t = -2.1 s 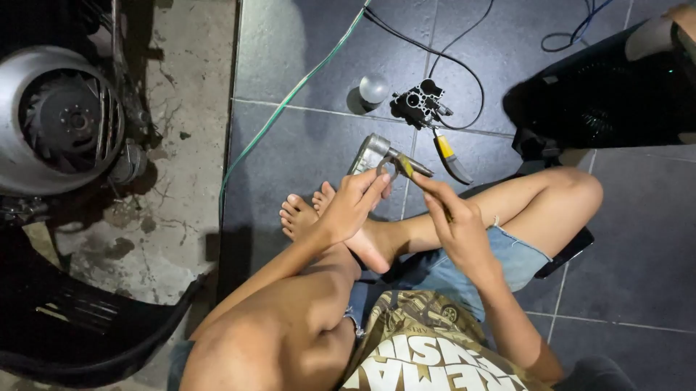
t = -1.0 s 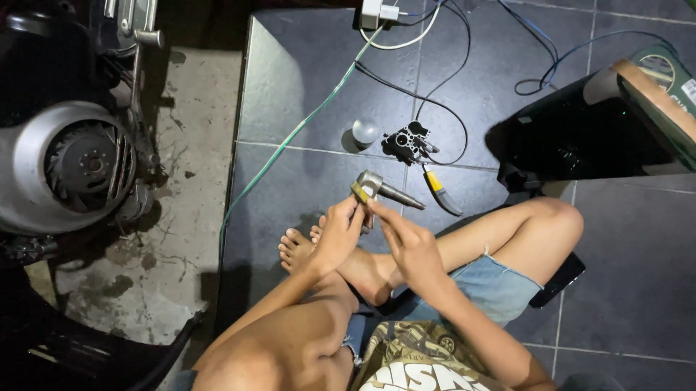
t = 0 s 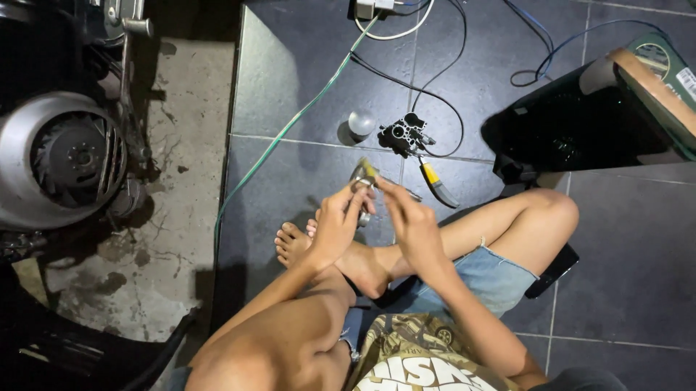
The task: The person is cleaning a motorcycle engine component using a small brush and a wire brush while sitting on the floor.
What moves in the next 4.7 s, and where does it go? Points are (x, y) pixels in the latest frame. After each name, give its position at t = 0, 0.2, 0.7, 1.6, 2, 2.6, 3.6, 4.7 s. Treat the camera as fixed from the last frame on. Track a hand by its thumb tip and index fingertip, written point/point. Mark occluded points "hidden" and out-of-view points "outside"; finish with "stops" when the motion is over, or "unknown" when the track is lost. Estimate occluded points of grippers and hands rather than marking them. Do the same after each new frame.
yellow-handled wire brush: (373, 175) (404, 162) (363, 175) (363, 175) (364, 174) (355, 185) (371, 172) (366, 173)
right hand: (388, 199)/(378, 184) (416, 187)/(407, 168) (382, 200)/(369, 183) (383, 200)/(371, 187) (384, 200)/(370, 184) (373, 209)/(361, 193) (390, 197)/(377, 182) (386, 199)/(372, 183)

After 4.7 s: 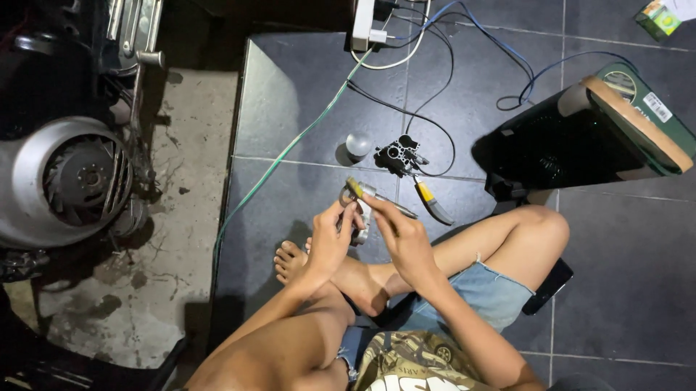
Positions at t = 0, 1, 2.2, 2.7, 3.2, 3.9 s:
yellow-handled wire brush: (360, 192) (349, 204) (348, 206) (348, 206) (349, 208) (348, 212)
left hand: (352, 205)/(361, 218) (348, 210)/(354, 218) (353, 214)/(357, 226) (354, 216)/(357, 229) (354, 217)/(357, 231) (355, 219)/(353, 233)
right hand: (378, 217)/(365, 202) (366, 224)/(354, 210) (367, 227)/(355, 213) (368, 228)/(357, 216) (372, 231)/(359, 219) (367, 235)/(354, 223)

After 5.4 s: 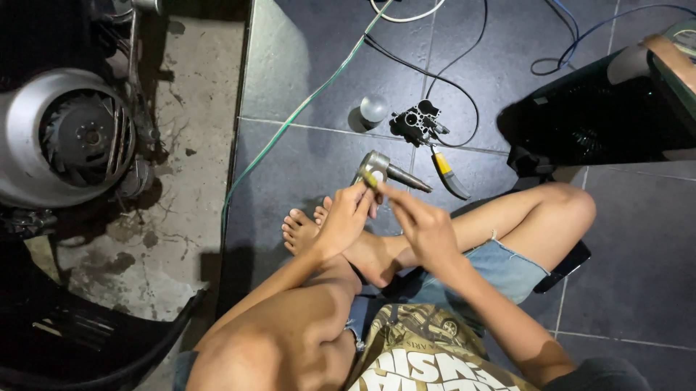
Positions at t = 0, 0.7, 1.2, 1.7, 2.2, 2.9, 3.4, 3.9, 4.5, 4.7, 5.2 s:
yellow-handled wire brush: (374, 182) (370, 181) (371, 181) (370, 181) (378, 177) (374, 181) (374, 177) (431, 157) (423, 171) (422, 174) (384, 177)
flat metal washer: (375, 177) (375, 174) (374, 175) (376, 175) (375, 176) (378, 176) (376, 176) (391, 197) (396, 192) (391, 189) (378, 179)
left hand: (374, 187)/(377, 211) (372, 189)/(374, 207) (372, 187)/(378, 207) (371, 188)/(378, 208) (374, 184)/(379, 206) (373, 186)/(376, 210) (375, 185)/(377, 210) (393, 205)/(392, 220) (406, 215)/(400, 214) (396, 195)/(399, 219) (382, 183)/(385, 207)
right hand: (393, 204)/(382, 192) (388, 206)/(376, 192) (390, 207)/(378, 193) (390, 206)/(379, 195) (397, 201)/(384, 188) (392, 204)/(382, 192) (393, 200)/(383, 188) (422, 176)/(456, 132) (414, 190)/(438, 169) (407, 189)/(435, 171) (397, 204)/(390, 188)

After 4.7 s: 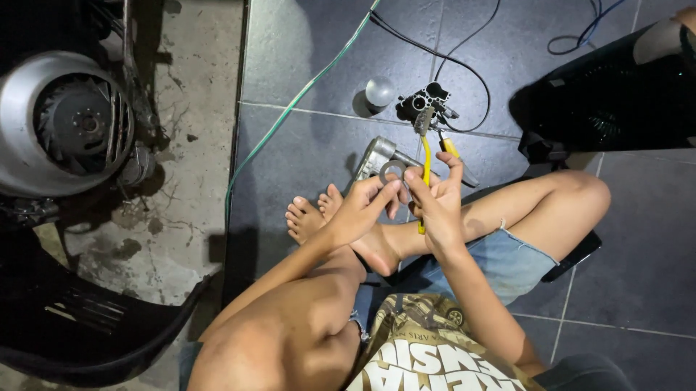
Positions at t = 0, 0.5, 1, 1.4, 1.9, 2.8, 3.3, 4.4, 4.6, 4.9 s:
yellow-handled wire brush: (426, 159) (387, 163) (394, 163) (376, 168) (387, 161) (381, 163) (391, 149) (379, 158) (376, 161) (389, 150)
flat metal washer: (394, 175) (380, 165) (379, 164) (382, 163) (380, 163) (374, 161) (377, 159) (370, 158) stops
left hand: (399, 181)/(402, 206) (384, 168)/(387, 193) (386, 166)/(389, 192) (384, 175)/(386, 198) (382, 171)/(384, 194) (376, 168)/(381, 194) (379, 168)/(385, 191) stops
right hand: (410, 175)/(440, 156) (400, 191)/(392, 174) (409, 189)/(401, 172) (393, 193)/(380, 177) (409, 186)/(394, 167) (400, 188)/(388, 172) (409, 175)/(398, 159) (398, 184)/(387, 168) (394, 187)/(384, 171) (405, 175)/(393, 159)

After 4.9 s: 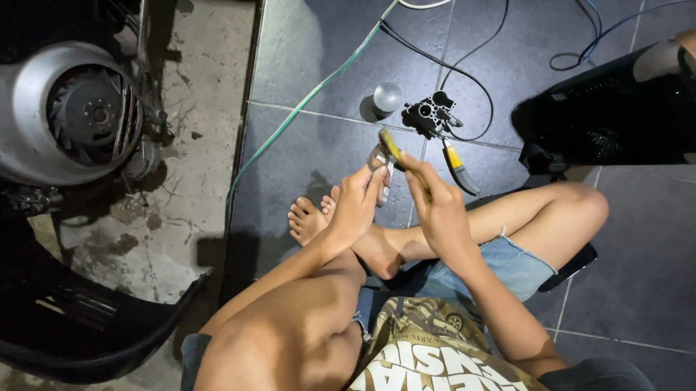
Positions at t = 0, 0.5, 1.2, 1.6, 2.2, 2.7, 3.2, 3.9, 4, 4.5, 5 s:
yellow-handled wire brush: (396, 152) (390, 154) (391, 151) (388, 155) (379, 163) (388, 154) (394, 153) (445, 159) (445, 160) (434, 179) (440, 178)
flat metal washer: (377, 161) (376, 159) (376, 159) (375, 159) (374, 162) (374, 160) (381, 164) (411, 191) (412, 193) (405, 202) (409, 201)
left hand: (381, 169)/(388, 189) (379, 166)/(386, 189) (379, 167)/(383, 190) (379, 169)/(385, 189) (375, 168)/(380, 191) (377, 168)/(383, 188) (383, 171)/(388, 192) (412, 203)/(404, 227) (411, 205)/(402, 227) (393, 188)/(398, 207) (385, 192)/(404, 199)
right hand: (411, 177)/(400, 161) (407, 179)/(396, 161) (404, 183)/(394, 165) (406, 181)/(395, 164) (398, 189)/(388, 173) (406, 182)/(394, 167) (410, 177)/(400, 162) (429, 184)/(452, 137) (427, 187)/(453, 141) (413, 211)/(439, 158) (417, 210)/(442, 166)

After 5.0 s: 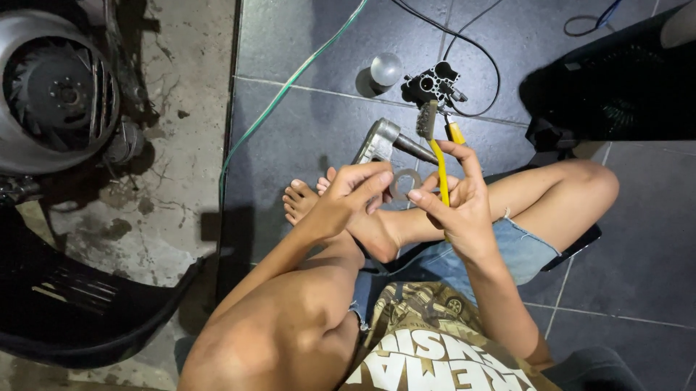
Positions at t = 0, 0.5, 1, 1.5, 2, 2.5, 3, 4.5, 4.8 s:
yellow-handled wire brush: (439, 159) (450, 160) (443, 164) (440, 164) (435, 182) (446, 161) (406, 169) (453, 132) (398, 149)
flat metal washer: (406, 184) (409, 186) (410, 186) (410, 185) (411, 166) (379, 152) (372, 137) (393, 153) (380, 150)
left hand: (380, 173)/(400, 181) (394, 184)/(394, 207) (393, 184)/(396, 206) (392, 185)/(399, 203) (394, 166)/(406, 149) (368, 153)/(386, 121) (364, 143)/(360, 112) (388, 160)/(389, 177) (377, 155)/(379, 172)
right hand: (414, 193)/(442, 144) (423, 193)/(455, 152) (421, 194)/(445, 156) (419, 193)/(441, 158) (415, 180)/(459, 164) (447, 182)/(457, 152) (413, 193)/(410, 161) (449, 154)/(461, 128) (410, 174)/(402, 157)

